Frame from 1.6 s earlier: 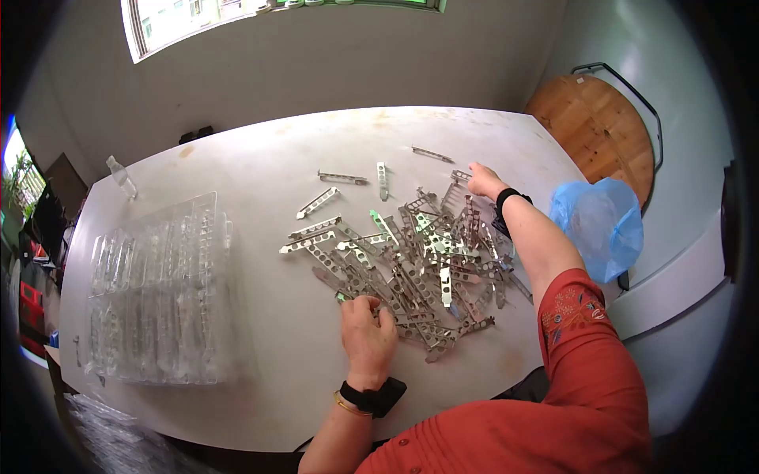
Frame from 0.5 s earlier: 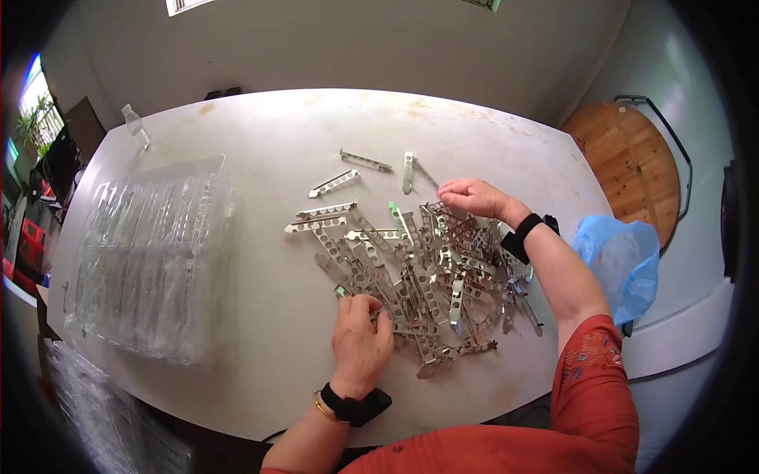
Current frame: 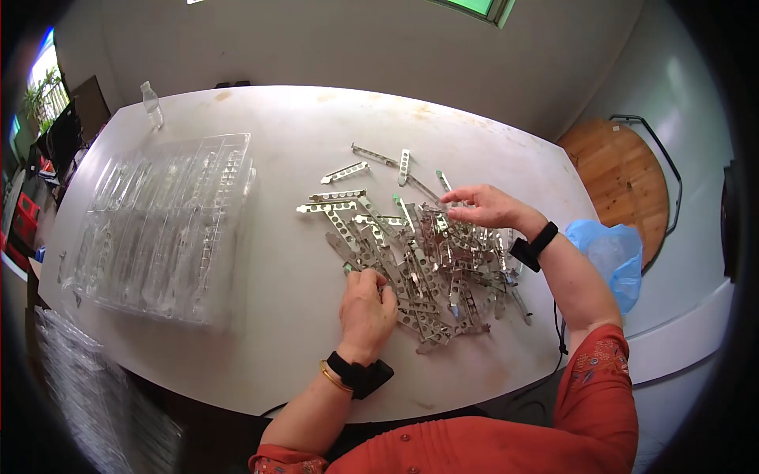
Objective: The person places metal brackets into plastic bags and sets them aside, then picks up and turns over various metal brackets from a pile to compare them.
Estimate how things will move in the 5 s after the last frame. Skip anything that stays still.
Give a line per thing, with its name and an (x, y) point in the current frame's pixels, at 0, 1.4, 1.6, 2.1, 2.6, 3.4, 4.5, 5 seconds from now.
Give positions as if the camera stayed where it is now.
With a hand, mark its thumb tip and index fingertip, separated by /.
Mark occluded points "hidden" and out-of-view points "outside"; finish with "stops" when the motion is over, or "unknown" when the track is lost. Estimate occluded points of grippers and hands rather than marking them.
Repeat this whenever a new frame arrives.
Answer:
metal bracket with round holes: (519, 303) (519, 303) (519, 303) (519, 303) (519, 303) (519, 303) (515, 312) (509, 350)
perforated metal bracket: (345, 172) (343, 173) (346, 183) (356, 200) (356, 200) (356, 200) (356, 200) hidden
left hand: (387, 288)/(382, 283) (389, 290)/(382, 282) (387, 292)/(381, 283) (378, 291)/(380, 285) (380, 292)/(385, 288) (377, 288)/(380, 285) (457, 377)/(454, 345) (456, 378)/(451, 356)
right hand: (451, 216)/(444, 205) (354, 183)/(359, 156) (362, 194)/(364, 174) (402, 221)/(395, 196) (515, 271)/(504, 247) (646, 367)/(645, 345) (533, 331)/(533, 324) (534, 364)/(529, 368)

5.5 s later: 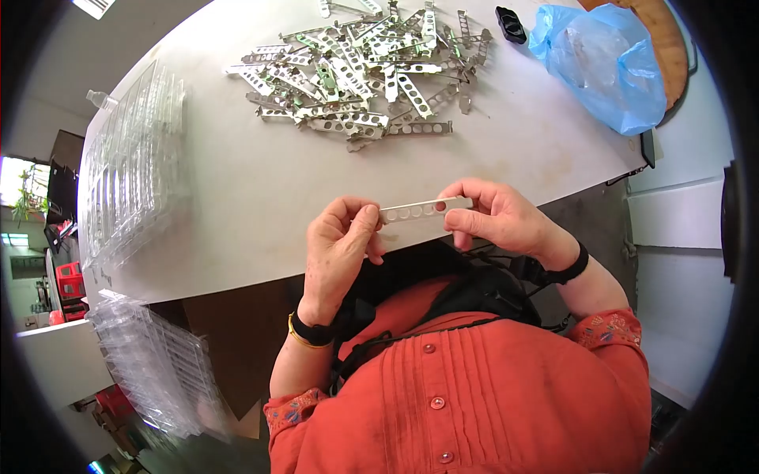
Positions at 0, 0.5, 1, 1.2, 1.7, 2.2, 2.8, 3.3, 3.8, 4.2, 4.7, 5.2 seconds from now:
metal bracket with round holes: (425, 210) (400, 188) (401, 189) (401, 191) (412, 191) (432, 217) (404, 208) stops
metal bracket with round holes: (414, 95) (414, 95) (414, 95) (414, 95) (414, 95) (414, 95) (414, 95) (414, 95) (414, 95) (427, 94) (466, 166) (456, 168)
left hand: (373, 207)/(380, 212) (363, 194)/(361, 190) (368, 201)/(361, 190) (369, 203)/(361, 191) (381, 215)/(371, 202) (429, 221)/(426, 226) (401, 196)/(408, 205) (398, 194)/(406, 201) (400, 196)/(406, 203) (398, 198)/(404, 206) (399, 198)/(405, 205) (405, 197)/(407, 204)
right hand: (449, 211)/(442, 217) (451, 195)/(442, 172) (444, 181)/(438, 168) (444, 182)/(438, 168) (448, 181)/(440, 168) (443, 179)/(427, 169) (441, 187)/(430, 180) (436, 190)/(427, 185) (437, 137)/(423, 113) (454, 122)/(455, 117) (497, 187)/(496, 182) (487, 186)/(485, 168)

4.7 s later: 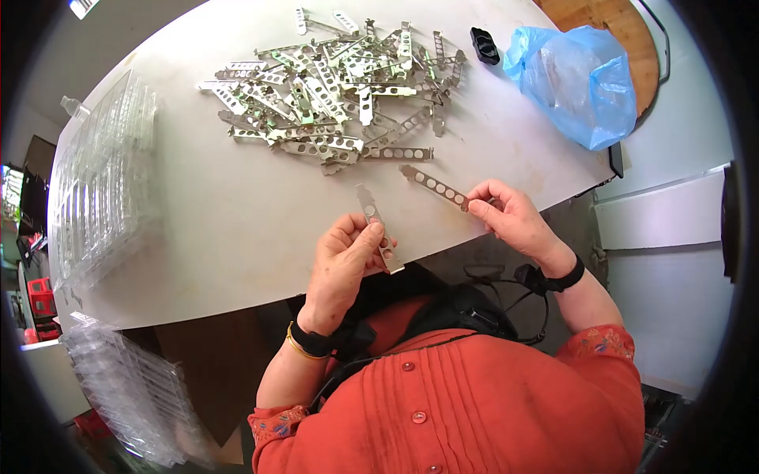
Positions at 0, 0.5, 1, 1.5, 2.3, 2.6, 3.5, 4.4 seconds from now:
metal bracket with round holes: (439, 188) (430, 190) (425, 206) (415, 202) (402, 224) stops
right hand: (471, 209)/(469, 203) (461, 209)/(460, 191) (452, 216)/(459, 217) (430, 219)/(441, 215) (410, 235)/(415, 232) (405, 234)/(411, 232) stops

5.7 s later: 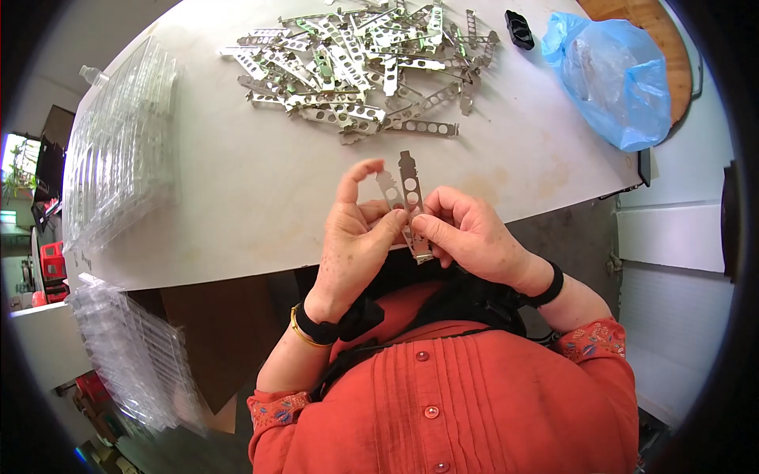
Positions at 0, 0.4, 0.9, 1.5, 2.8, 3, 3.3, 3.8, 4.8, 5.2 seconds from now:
metal bracket with round holes: (400, 211) (437, 184) (406, 200) (405, 201) (437, 208) (442, 208) (452, 208) (443, 189) (468, 194) (476, 198)
metal bracket with round holes: (413, 201) (388, 207) (391, 205) (391, 206) (373, 219) (374, 215) (376, 209) (382, 206) (380, 216) (386, 215)
left hand: (407, 210)/(397, 174) (377, 193)/(386, 196) (379, 185)/(390, 200) (380, 186)/(391, 202) (365, 236)/(372, 222) (370, 228)/(375, 216) (373, 221)/(377, 212) (353, 232)/(358, 224) (375, 235)/(385, 218) (359, 183)/(376, 170)
right hand: (419, 219)/(424, 227) (440, 192)/(444, 204) (410, 210)/(417, 215) (408, 212)/(416, 216) (461, 204)/(445, 189) (463, 206)/(445, 190) (475, 204)/(459, 191) (482, 199)/(470, 179) (460, 237)/(451, 228) (487, 193)/(485, 185)

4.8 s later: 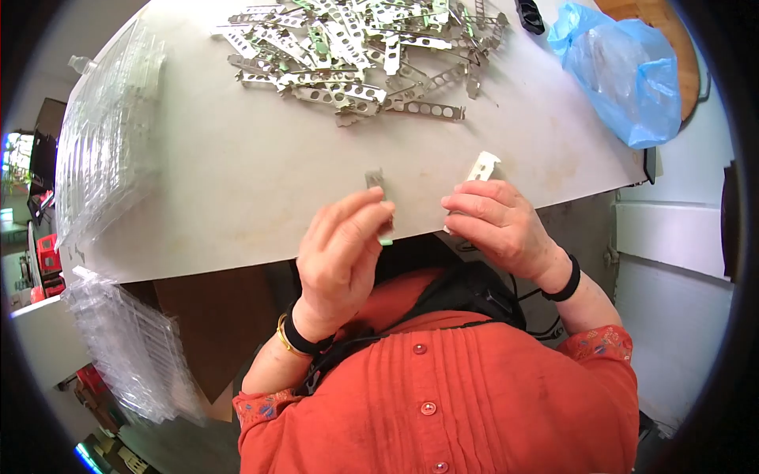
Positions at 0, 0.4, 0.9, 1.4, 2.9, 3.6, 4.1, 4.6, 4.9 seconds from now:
metal bracket with round holes: (474, 184) (485, 190) (461, 201) (420, 229) (423, 197) (435, 184) (422, 191) (415, 199) (415, 195)
metal bracket with round holes: (379, 206) (386, 205) (380, 209) (401, 219) (428, 203) (436, 190) (421, 196) (415, 201) (415, 196)
left hand: (374, 227)/(385, 210) (357, 170)/(376, 155) (379, 186)/(396, 169) (404, 188)/(432, 187) (414, 229)/(407, 186) (384, 221)/(383, 181) (368, 225)/(378, 179) (383, 212)/(377, 197) (380, 201)/(382, 195)
right hand: (464, 229)/(455, 220) (497, 186)/(495, 176) (481, 159)/(472, 158) (445, 182)/(441, 188) (465, 181)/(461, 171) (488, 179)/(487, 165) (473, 190)/(473, 176) (462, 199)/(467, 186) (465, 194)/(467, 184)

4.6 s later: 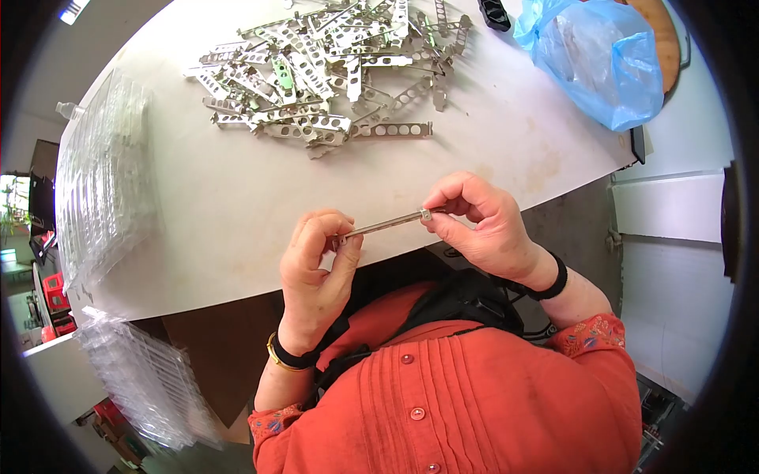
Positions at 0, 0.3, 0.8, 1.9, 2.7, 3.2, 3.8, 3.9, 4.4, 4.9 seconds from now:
metal bracket with round holes: (385, 224) (387, 219) (391, 219) (429, 212) (409, 206) (377, 195) (312, 213) (298, 207) (302, 199) (308, 200)
metal bracket with round holes: (385, 226) (387, 220) (391, 220) (432, 213) (412, 208) (380, 193) (314, 211) (299, 206) (302, 198) (308, 198)
small clear plastic bag: hidden hidden hidden hidden (596, 49) (402, 193) (369, 211) (370, 212) (384, 203) (393, 194)
left hand: (356, 240)/(349, 227) (354, 229)/(354, 223) (358, 230)/(361, 222) (399, 237)/(406, 230) (390, 234)/(394, 224) (374, 229)/(385, 217) (310, 237)/(323, 230) (301, 230)/(313, 225) (300, 218)/(315, 212) (305, 221)/(320, 216)
right hand: (431, 219)/(433, 206) (437, 211)/(436, 202) (434, 216)/(434, 207) (526, 147)/(527, 118) (592, 90)/(596, 70) (436, 223)/(417, 209) (433, 213)/(423, 192) (437, 200)/(434, 190) (457, 177)/(448, 180) (461, 175)/(455, 181)

